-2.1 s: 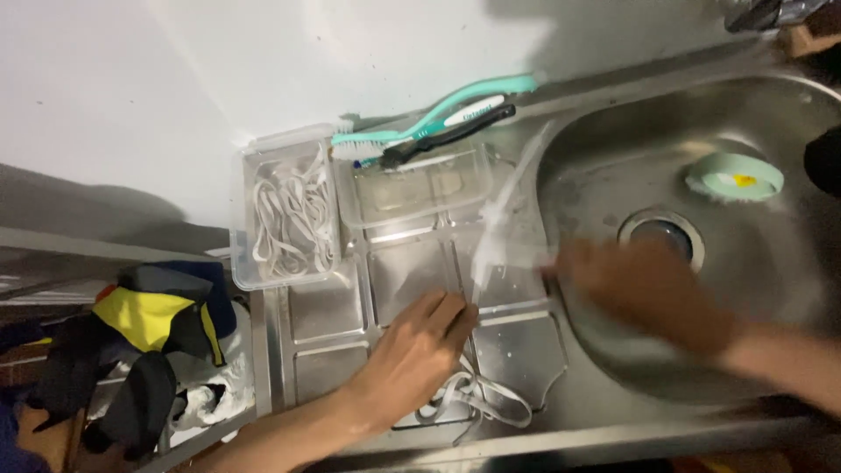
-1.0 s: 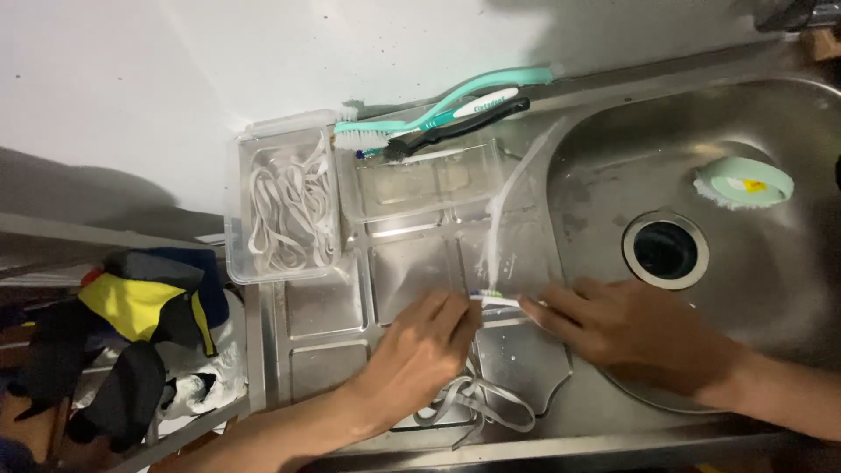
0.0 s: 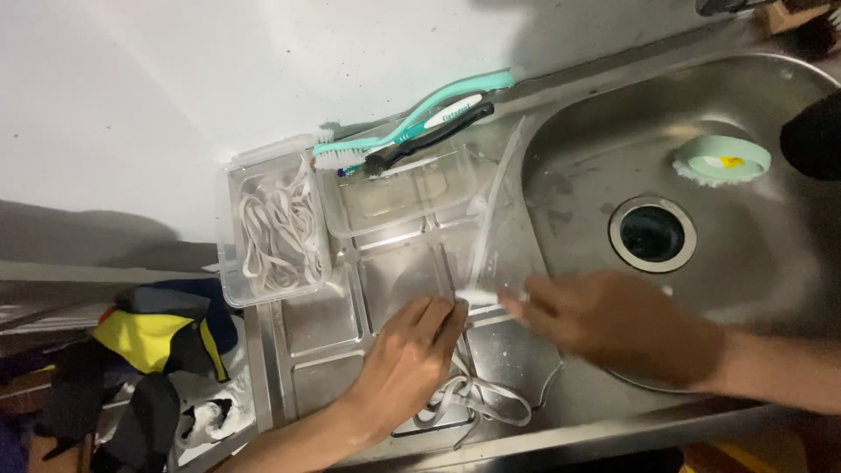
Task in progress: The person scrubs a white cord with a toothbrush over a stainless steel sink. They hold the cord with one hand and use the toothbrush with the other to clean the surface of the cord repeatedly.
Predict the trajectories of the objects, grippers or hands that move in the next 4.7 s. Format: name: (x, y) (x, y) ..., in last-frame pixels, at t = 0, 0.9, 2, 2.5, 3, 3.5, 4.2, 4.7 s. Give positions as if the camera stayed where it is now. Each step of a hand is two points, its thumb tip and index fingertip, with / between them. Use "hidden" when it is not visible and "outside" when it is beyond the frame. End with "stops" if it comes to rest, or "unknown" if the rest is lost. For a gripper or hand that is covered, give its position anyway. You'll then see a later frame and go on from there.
white and green toothbrush: (499, 297) (514, 225) (524, 239) (510, 250) (506, 287) (496, 303) (509, 272) (507, 257)
flat white shoelace cord: (473, 281) (474, 297) (474, 298) (472, 300) (474, 302) (475, 285) (473, 298) (473, 298)
left hand: (434, 326)/(460, 307) (446, 330)/(464, 318) (448, 332)/(464, 320) (437, 334)/(462, 325) (435, 329)/(461, 322) (443, 328)/(463, 319) (425, 331)/(465, 324) (439, 327)/(465, 327)
right hand: (561, 311)/(498, 294) (567, 237)/(524, 219) (575, 242)/(532, 220) (541, 255)/(522, 226) (541, 292)/(509, 270) (532, 310)/(499, 291) (548, 294)/(510, 254) (545, 266)/(512, 241)

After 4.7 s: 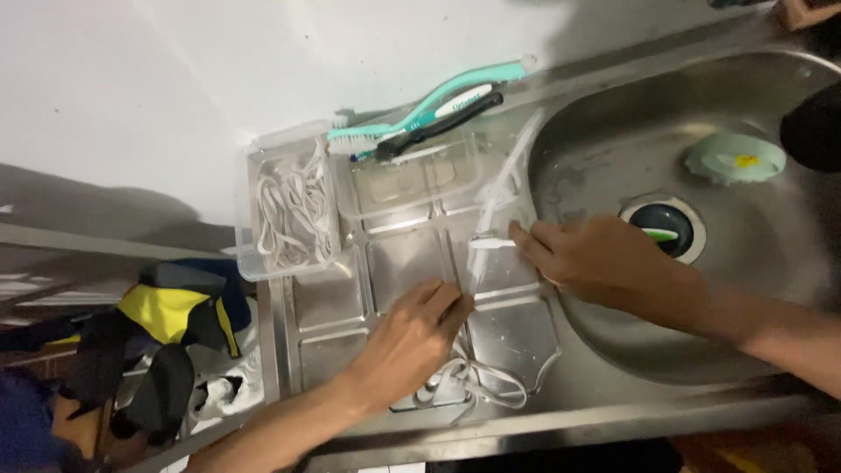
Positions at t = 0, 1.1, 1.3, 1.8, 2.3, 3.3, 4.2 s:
white and green toothbrush: (510, 243) (509, 306) (519, 218) (518, 274) (535, 234) (525, 281) (551, 155)
flat white shoelace cord: (474, 281) (473, 288) (493, 313) (497, 314) (508, 305) (473, 284) (469, 291)
left hand: (440, 308)/(465, 308) (456, 346)/(484, 331) (471, 368)/(493, 364) (465, 369)/(489, 379) (446, 333)/(476, 332) (412, 307)/(450, 310) (421, 333)/(449, 336)
right hand: (548, 254)/(515, 228) (534, 322)/(514, 291) (557, 221)/(533, 209) (545, 281)/(532, 264) (571, 243)/(545, 234) (548, 297)/(543, 267) (602, 168)/(568, 141)

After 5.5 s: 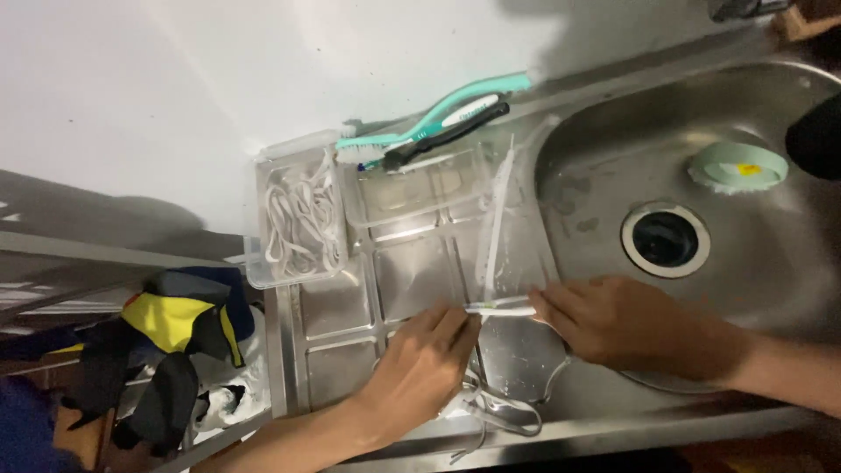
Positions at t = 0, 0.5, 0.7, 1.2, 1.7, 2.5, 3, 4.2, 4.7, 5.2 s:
white and green toothbrush: (528, 311) (552, 198) (600, 139) (552, 229) (544, 230) (550, 210) (539, 218) (536, 309) (592, 141) (530, 285)
left hand: (434, 337)/(467, 334) (422, 346)/(458, 345) (439, 358)/(472, 358) (416, 350)/(460, 350) (429, 352)/(457, 348) (426, 350)/(457, 347) (438, 376)/(460, 376) (405, 345)/(444, 336) (416, 347)/(446, 348) (422, 344)/(447, 348)
right hand: (545, 316)/(531, 293) (586, 203)/(572, 194) (639, 155)/(626, 148) (596, 230)/(571, 236) (572, 232)/(571, 222) (588, 208)/(583, 212) (580, 209)/(576, 219) (549, 326)/(550, 294) (597, 151)/(629, 158) (543, 297)/(545, 263)

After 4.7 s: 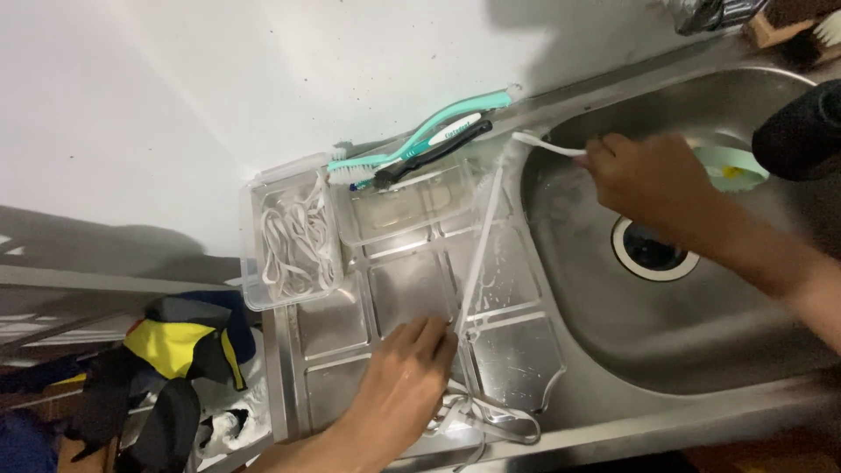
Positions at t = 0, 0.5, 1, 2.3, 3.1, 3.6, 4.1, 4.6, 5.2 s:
white and green toothbrush: (573, 152) (521, 294) (540, 222) (523, 289) (532, 250) (554, 183) (528, 302) (568, 204) (527, 280)
flat white shoelace cord: (464, 310) (464, 307) (456, 308) (467, 312) (471, 317) (474, 322) (476, 324) (476, 318) (467, 308)
left hand: (410, 360)/(439, 360) (416, 358)/(440, 360) (417, 363)/(437, 351) (427, 363)/(454, 357) (433, 364)/(455, 361) (431, 384)/(454, 382) (439, 383)/(453, 379) (426, 372)/(451, 363) (420, 339)/(442, 344)
right hand: (578, 161)/(610, 167) (533, 305)/(535, 272) (552, 224)/(585, 229) (538, 298)/(548, 288) (536, 267)/(577, 259) (557, 189)/(588, 196) (539, 301)/(570, 297) (592, 211)/(619, 213) (547, 284)/(552, 284)

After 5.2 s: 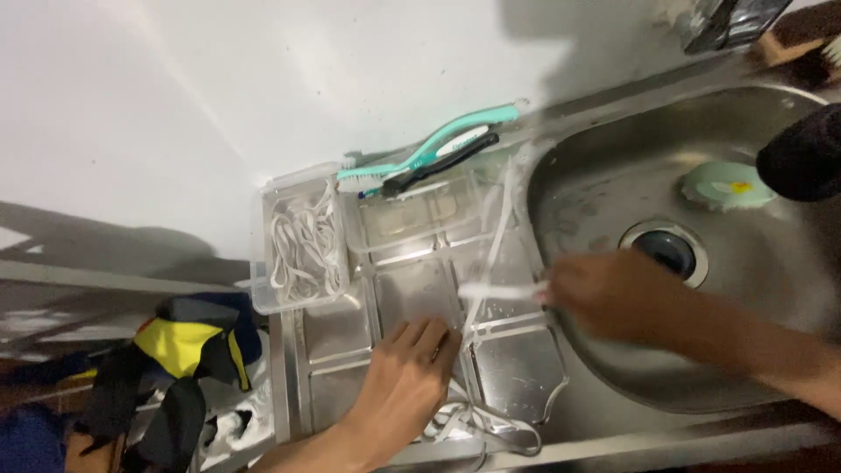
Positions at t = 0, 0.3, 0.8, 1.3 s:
white and green toothbrush: (531, 292) (523, 313) (527, 315) (519, 322)
flat white shoelace cord: (470, 318) (475, 300) stops
right hand: (551, 296)/(556, 295) (531, 324)/(537, 290) (538, 331)/(544, 292) (531, 334)/(526, 299)

